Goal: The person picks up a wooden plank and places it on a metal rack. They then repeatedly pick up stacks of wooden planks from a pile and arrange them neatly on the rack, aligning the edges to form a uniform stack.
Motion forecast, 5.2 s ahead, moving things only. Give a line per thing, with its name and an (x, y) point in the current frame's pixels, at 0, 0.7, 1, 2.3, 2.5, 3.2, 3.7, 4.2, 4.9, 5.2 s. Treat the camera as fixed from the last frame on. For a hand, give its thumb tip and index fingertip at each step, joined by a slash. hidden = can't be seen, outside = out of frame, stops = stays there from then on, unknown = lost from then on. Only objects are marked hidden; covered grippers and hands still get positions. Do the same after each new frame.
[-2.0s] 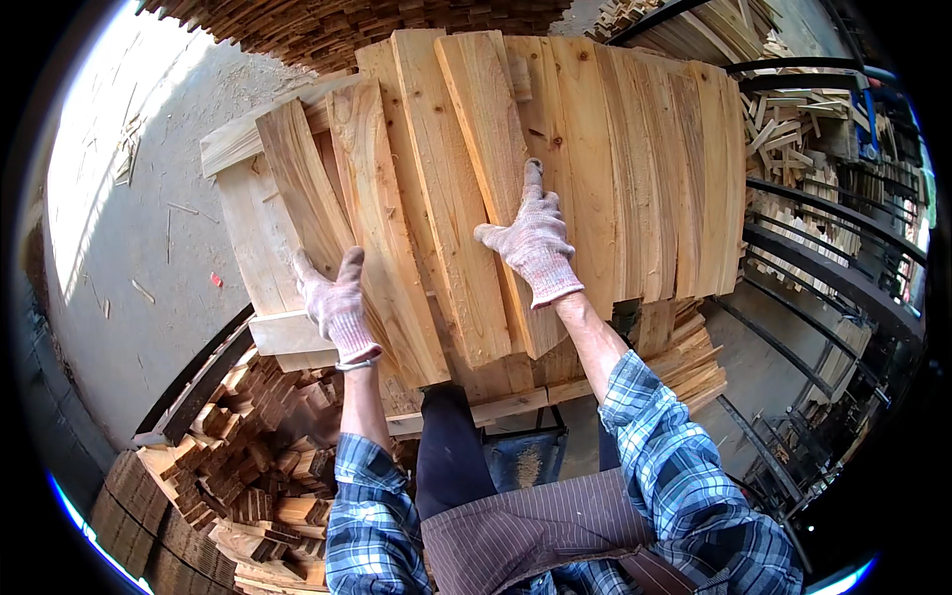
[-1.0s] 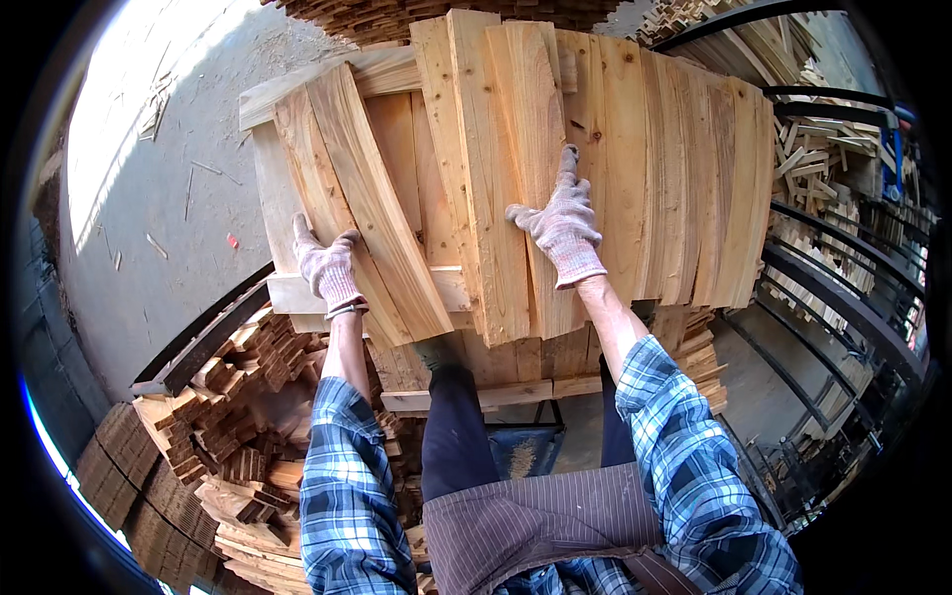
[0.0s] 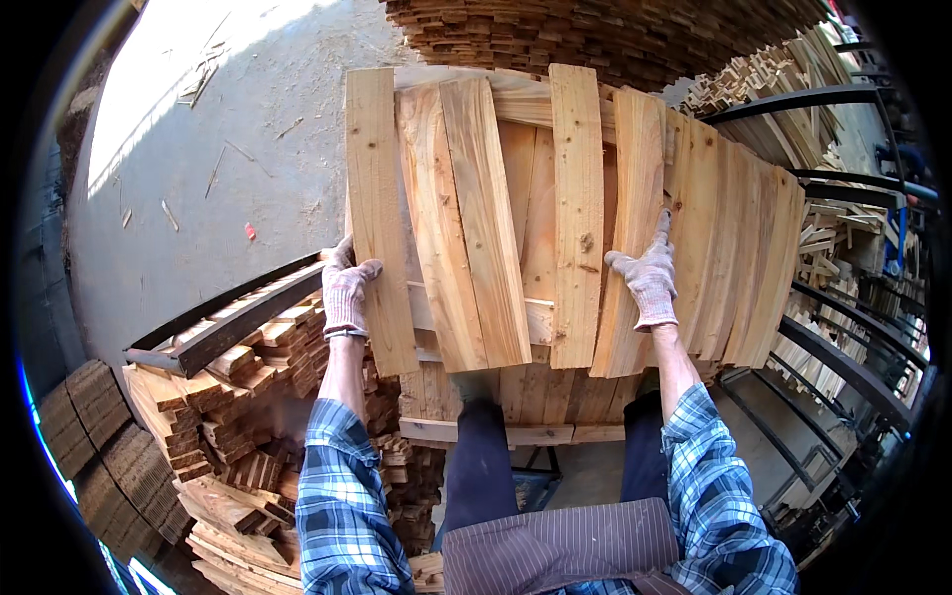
pale wooden plank: (378, 223) (359, 181) (354, 179) (371, 200) (364, 192) stops
smooth wooden plank: (619, 231) (534, 228) (549, 217) stops
orange-grained wooden plank: (640, 231) (554, 226) (613, 232) (600, 225) (601, 234) (600, 231) (600, 229) (600, 229) hidden hidden
plank with dark knot and flame grain: hidden hidden hidden hidden hidden (164, 436) (175, 471) (460, 458) (610, 257) (664, 256)
bunch of wooden planks: hidden hidden hidden hidden hidden (154, 527) (151, 574) outside (702, 260) (681, 238)
left hand: (375, 260)/(358, 232) (348, 190)/(334, 194) (345, 192)/(335, 199) (402, 244)/(367, 234) (431, 430)/(412, 407) (363, 536)/(361, 521) (313, 504)/(319, 475) (459, 496)/(452, 470) (581, 278)/(531, 231) (598, 283)/(542, 239)
right hand: (609, 259)/(668, 215) (520, 267)/(589, 211) (579, 262)/(635, 220) (609, 243)/(624, 197) (575, 263)/(572, 199) (199, 435)/(170, 393) (255, 502)/(214, 439) (541, 524)/(531, 441) (602, 268)/(622, 227) (641, 255)/(688, 231)

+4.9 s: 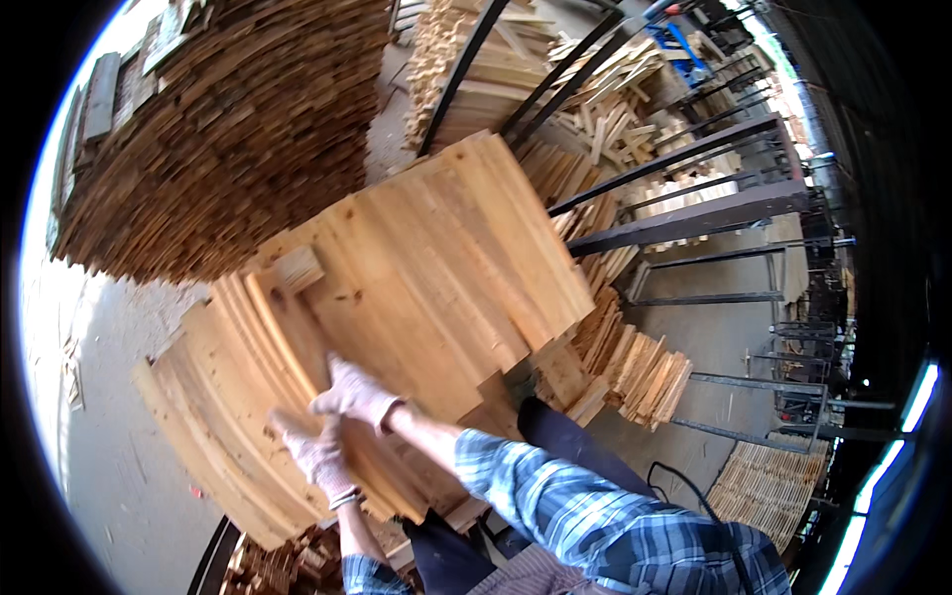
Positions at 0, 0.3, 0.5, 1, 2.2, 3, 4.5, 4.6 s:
plank with dark knot and flame grain: (330, 390) (369, 346) (339, 358) (331, 368) stops
bunch of wooden planks: (297, 399) (294, 391) (294, 396) (296, 405) (311, 418) stops
brown-grained wooden slat: hidden hidden hidden hidden outside outside (437, 244) (426, 257)
left hand: (329, 419)/(275, 420) (341, 412)/(286, 418) (339, 416)/(288, 421) (328, 418)/(279, 432) outside outside (437, 370)/(357, 330) (432, 372)/(359, 338)
right hand: (317, 414)/(328, 356) (357, 361)/(384, 298) (340, 359)/(350, 308) (366, 353)/(359, 308) outside outside (442, 326)/(415, 304) (433, 325)/(415, 313)

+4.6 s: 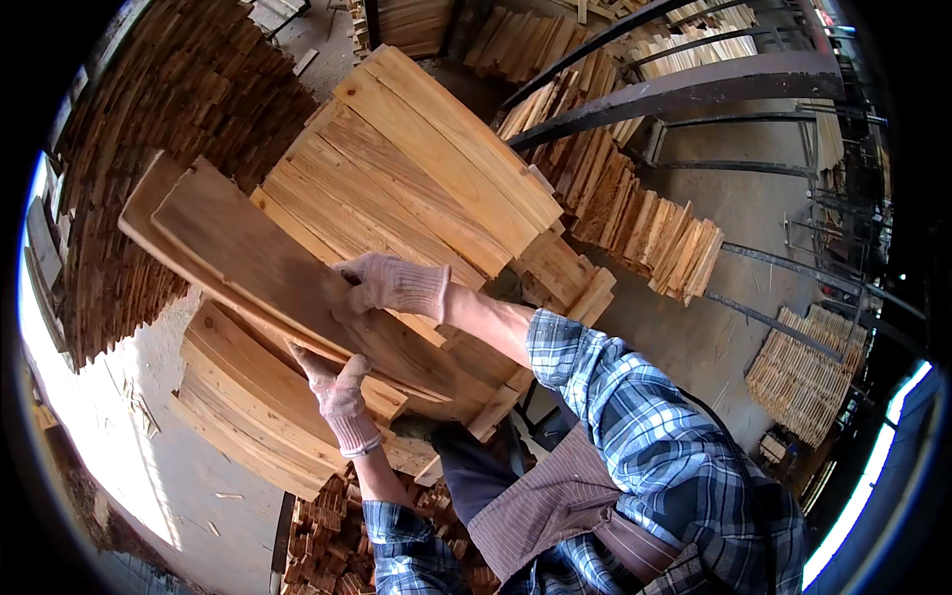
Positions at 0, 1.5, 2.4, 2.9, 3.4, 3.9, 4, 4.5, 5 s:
brown-grained wooden slat: (283, 275) (527, 257) (453, 290) stops
golden wooden slat: (256, 293) (270, 402) (265, 400) (315, 392) (337, 177) (310, 167) (292, 182) (309, 171) (309, 171)
pair of narrow wooden slats: hidden hidden (249, 398) (330, 394) (243, 362) (249, 370) (248, 374) (238, 409) (246, 428)
left hand: (360, 347)/(298, 322) (293, 426)/(274, 434) (306, 423)/(287, 429) (357, 403)/(347, 388) (307, 388)/(257, 401) (306, 392)/(257, 401) (307, 387)/(257, 398) (282, 421)/(248, 424) (286, 401)/(282, 397)
right hand: (345, 306)/(336, 289) (507, 279)/(522, 261) (373, 358)/(351, 314) (318, 384)/(320, 326) (373, 166)/(335, 153) (339, 159)/(310, 147) (329, 196)/(304, 169) (307, 367)/(305, 329) (290, 381)/(297, 350)

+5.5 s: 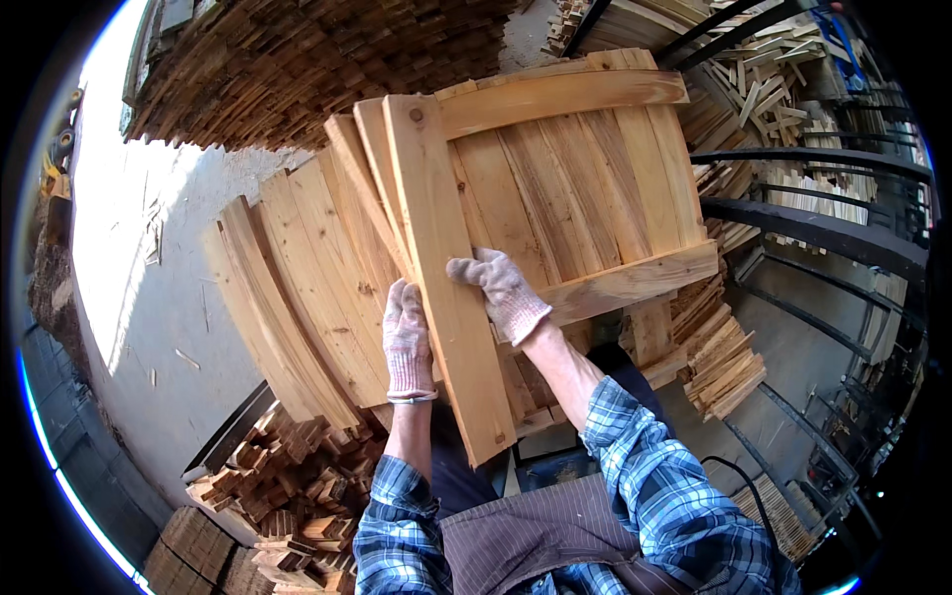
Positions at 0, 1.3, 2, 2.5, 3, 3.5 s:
bunch of wooden planks: (443, 275) (509, 221) (440, 268) stops
pair of narrow wooden slats: (280, 320) (280, 320) (344, 343) (414, 414) (376, 437) (345, 382)
left hand: (408, 288)/(412, 282) (383, 324)/(330, 307) (347, 372)/(337, 353) (414, 399)/(407, 397) (378, 436)/(400, 404) (411, 460)/(408, 445)
right hand: (451, 263)/(444, 261) (518, 229)/(544, 162) (418, 416)/(393, 345) (486, 399)/(461, 368) (472, 450)/(438, 412) (435, 365)/(396, 342)

